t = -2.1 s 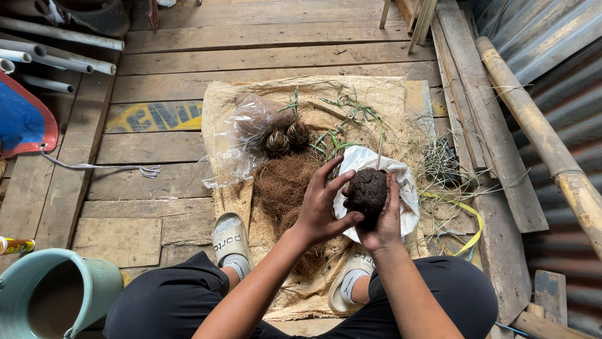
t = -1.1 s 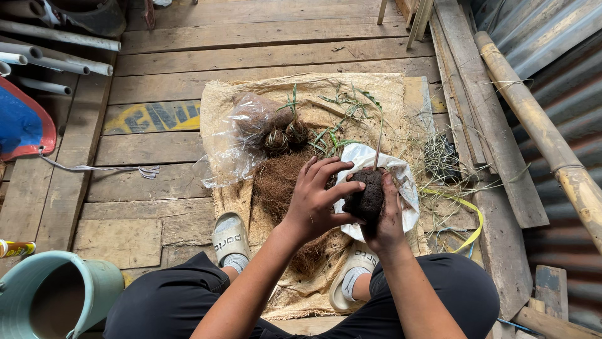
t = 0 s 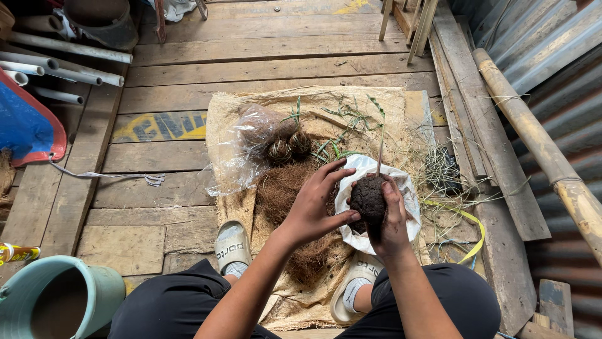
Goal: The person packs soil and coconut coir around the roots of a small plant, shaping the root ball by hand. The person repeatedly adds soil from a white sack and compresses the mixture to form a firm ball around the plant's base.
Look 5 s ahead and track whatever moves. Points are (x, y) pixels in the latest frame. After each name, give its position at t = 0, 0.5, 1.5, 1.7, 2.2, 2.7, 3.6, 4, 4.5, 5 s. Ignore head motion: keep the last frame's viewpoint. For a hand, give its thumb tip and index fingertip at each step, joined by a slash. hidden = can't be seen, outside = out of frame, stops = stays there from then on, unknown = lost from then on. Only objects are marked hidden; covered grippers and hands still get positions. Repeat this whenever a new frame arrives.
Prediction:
small plant with dark soil root ball: (370, 198) (369, 196) (374, 197) (373, 199) (371, 200) (339, 212) (348, 220) (346, 218) (335, 210) (332, 211)
left hand: (359, 219)/(352, 171) (361, 217)/(349, 167) (361, 208)/(359, 196) (363, 215)/(360, 200) (328, 198)/(336, 168) (301, 192)/(344, 182) (322, 199)/(353, 205) (307, 192)/(350, 192) (299, 189)/(331, 189) (293, 188)/(332, 190)
right hand: (390, 186)/(371, 178) (393, 184)/(368, 179) (393, 185)/(374, 180) (394, 184)/(376, 180) (383, 187)/(374, 181) (341, 202)/(353, 182) (384, 209)/(369, 184) (399, 196)/(377, 174) (379, 196)/(360, 175) (372, 193)/(358, 178)

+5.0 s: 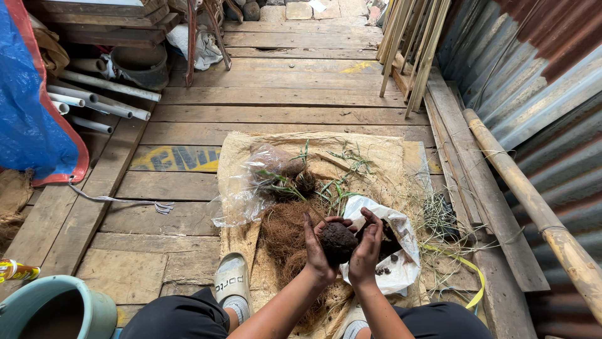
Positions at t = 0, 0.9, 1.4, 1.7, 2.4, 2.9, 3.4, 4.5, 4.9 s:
small plant with dark soil root ball: (338, 242) (346, 250) (358, 246) (345, 244) (346, 246) (337, 244) (328, 233) (320, 226) (325, 218)
left hand: (302, 218)/(338, 222) (312, 215)/(346, 227) (362, 235)/(365, 224) (329, 212)/(354, 220) (316, 223)/(346, 217) (325, 217)/(343, 223) (312, 214)/(331, 216) (311, 208)/(316, 206) (313, 201)/(321, 201)
right hand: (375, 226)/(362, 213) (384, 229)/(364, 213) (417, 223)/(395, 208) (397, 227)/(379, 206) (372, 235)/(365, 211) (354, 227)/(353, 209) (331, 239)/(335, 225) (324, 238)/(325, 221) (331, 229)/(342, 210)

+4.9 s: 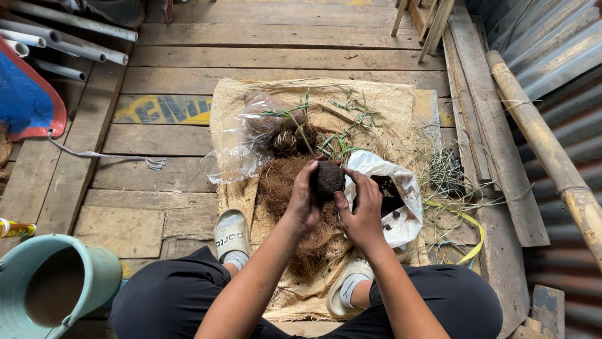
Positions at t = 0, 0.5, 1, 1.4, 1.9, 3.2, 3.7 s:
small plant with dark soil root ball: (327, 179) (320, 182) (322, 186) (326, 189) (316, 187) (316, 187) (315, 174)
left hand: (315, 161)/(323, 160) (305, 158)/(326, 162) (311, 163)/(324, 166) (316, 165)/(336, 171) (299, 162)/(330, 171) (301, 168)/(313, 173) (292, 158)/(312, 153)
right hand: (334, 193)/(346, 171) (323, 209)/(344, 167) (326, 210)/(341, 168) (332, 213)/(340, 182) (327, 206)/(323, 196) (317, 210)/(326, 196) (340, 197)/(347, 173)

